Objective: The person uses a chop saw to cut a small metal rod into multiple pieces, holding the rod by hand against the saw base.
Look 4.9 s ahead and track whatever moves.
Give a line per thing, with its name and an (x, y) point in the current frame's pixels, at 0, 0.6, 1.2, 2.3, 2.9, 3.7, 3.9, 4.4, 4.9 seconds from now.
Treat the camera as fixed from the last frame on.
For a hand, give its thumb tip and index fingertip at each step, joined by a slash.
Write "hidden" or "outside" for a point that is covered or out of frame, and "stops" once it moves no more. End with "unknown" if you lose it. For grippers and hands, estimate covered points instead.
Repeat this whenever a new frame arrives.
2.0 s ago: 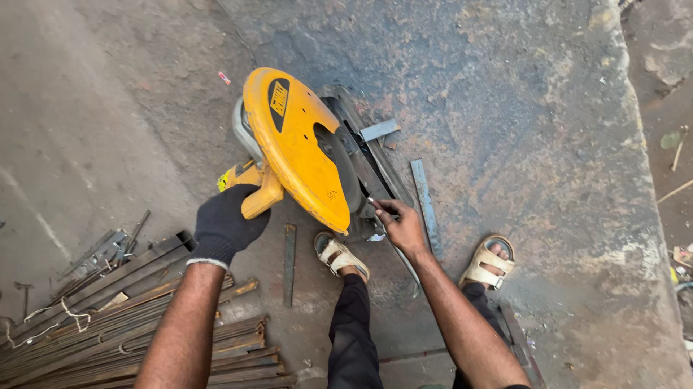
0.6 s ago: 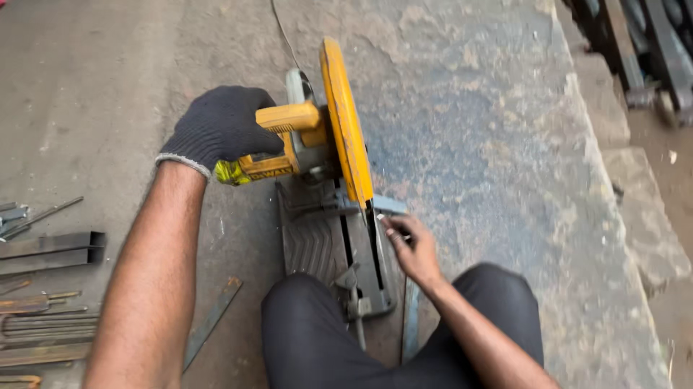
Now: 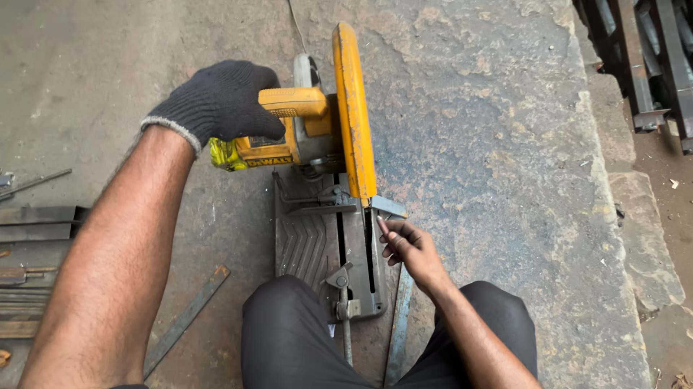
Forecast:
small metal rod: (384, 228) (386, 229) (381, 227) (382, 226) (380, 225) (379, 222) (380, 222) (380, 222) (415, 211)
right hand: (392, 235)/(384, 226) (386, 236)/(385, 225) (384, 234)/(385, 228) (389, 230)/(384, 227) (385, 231)/(384, 224) (383, 232)/(383, 225) (383, 232)/(383, 224) (385, 232)/(382, 223) (422, 216)/(413, 210)

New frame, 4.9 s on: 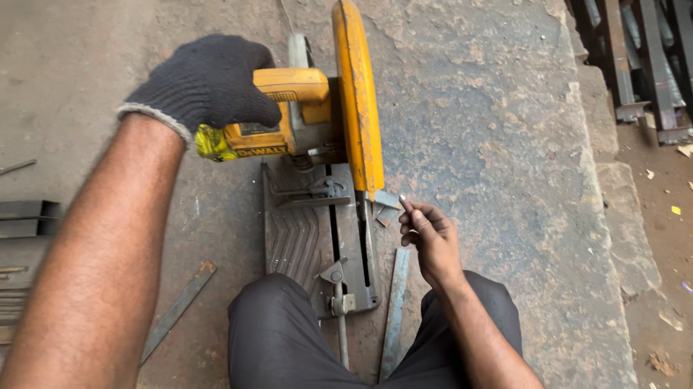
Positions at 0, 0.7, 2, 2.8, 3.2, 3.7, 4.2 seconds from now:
small metal rod: (408, 207) (412, 209) (380, 221) (376, 218) stops
right hand: (415, 213)/(406, 206) (414, 216)/(408, 212) (389, 223)/(379, 223) (381, 226)/(378, 218) stops

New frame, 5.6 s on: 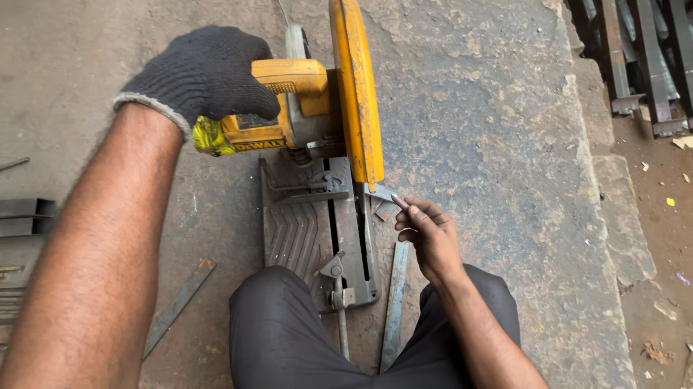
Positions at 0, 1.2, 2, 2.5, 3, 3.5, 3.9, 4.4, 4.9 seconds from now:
small metal rod: (402, 204) (379, 213) (378, 214) (377, 214) (376, 211) (374, 208) (412, 203) (412, 212) (388, 211)
right hand: (414, 210)/(405, 203) (392, 220)/(377, 209) (385, 224)/(378, 210) (382, 227)/(380, 211) (380, 227)/(374, 207) (383, 228)/(375, 205) (421, 212)/(411, 200) (427, 212)/(408, 213) (397, 218)/(386, 212)

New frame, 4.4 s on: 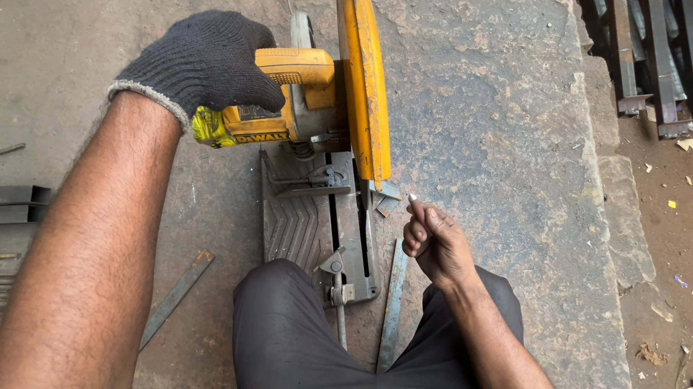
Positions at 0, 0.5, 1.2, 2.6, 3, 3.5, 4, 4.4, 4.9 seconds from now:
small metal rod: (417, 209) (392, 207) (384, 210) (379, 206) (380, 205) (378, 204) (379, 204) (429, 213) (467, 242)
right hand: (432, 209)/(412, 210) (401, 214)/(390, 207) (398, 213)/(381, 209) (384, 221)/(384, 206) (386, 223)/(386, 207) (383, 224)/(379, 201) (390, 224)/(382, 208) (449, 213)/(434, 210) (481, 239)/(470, 233)

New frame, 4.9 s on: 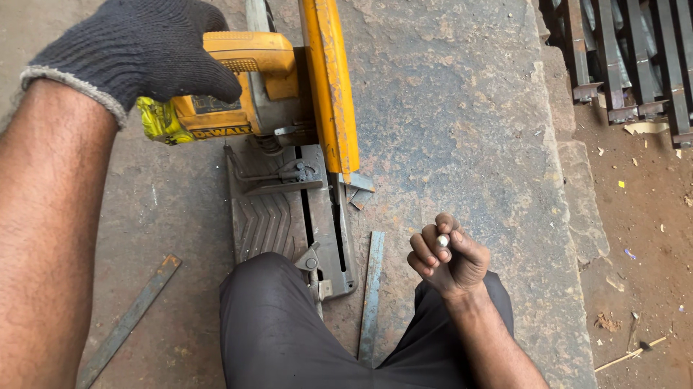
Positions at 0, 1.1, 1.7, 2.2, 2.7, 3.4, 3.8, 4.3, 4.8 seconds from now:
yellow DeWalt chop saw: (290, 105) (296, 120) (294, 120) (295, 119) (300, 119) (303, 120) stops
small metal rod: (443, 241) (405, 247) (427, 259) (367, 210) (360, 215) stops
left hand: (224, 95)/(202, 48) (234, 111)/(216, 72) (229, 106)/(205, 71) (229, 107)/(213, 68) (238, 114)/(216, 65) (238, 113)/(216, 60) (238, 111)/(218, 62) (241, 112)/(223, 61) (242, 109)/(224, 62)
right hand: (456, 237)/(446, 232) (409, 252)/(411, 244) (426, 266)/(423, 253) (372, 218)/(366, 209) (361, 221)/(359, 212) (366, 224)/(363, 212) (365, 222)/(365, 212) (366, 220)/(360, 214) (370, 218)/(360, 217)

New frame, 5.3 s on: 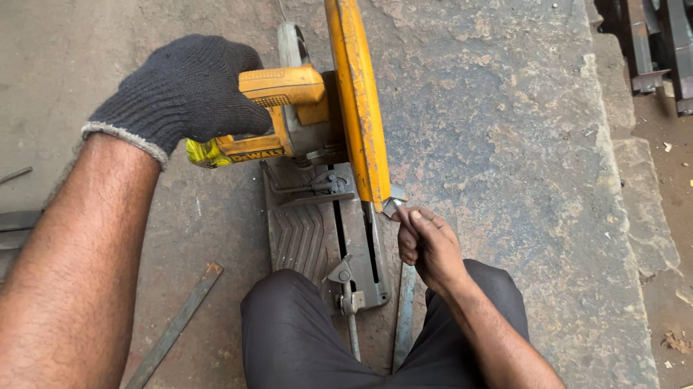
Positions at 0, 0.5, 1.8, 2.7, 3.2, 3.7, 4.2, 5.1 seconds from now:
yellow DeWalt chop saw: (323, 130) (317, 128) (321, 129) (320, 128) (317, 126) (312, 129) (308, 126) (324, 127)
small metal rod: (404, 215) (414, 223) (378, 214) (381, 215) (447, 240) (488, 309) (500, 337) (395, 216)
left hand: (260, 127)/(245, 86) (256, 127)/(242, 84) (259, 127)/(245, 86) (259, 123)/(244, 83) (260, 117)/(240, 75) (254, 122)/(232, 73) (249, 116)/(218, 70) (268, 124)/(247, 89)
right hand: (415, 215)/(398, 218) (421, 230)/(408, 223) (384, 222)/(382, 219) (389, 218)/(380, 216) (458, 247)/(439, 252) (490, 306)/(471, 327) (504, 321)/(485, 352) (404, 224)/(406, 213)

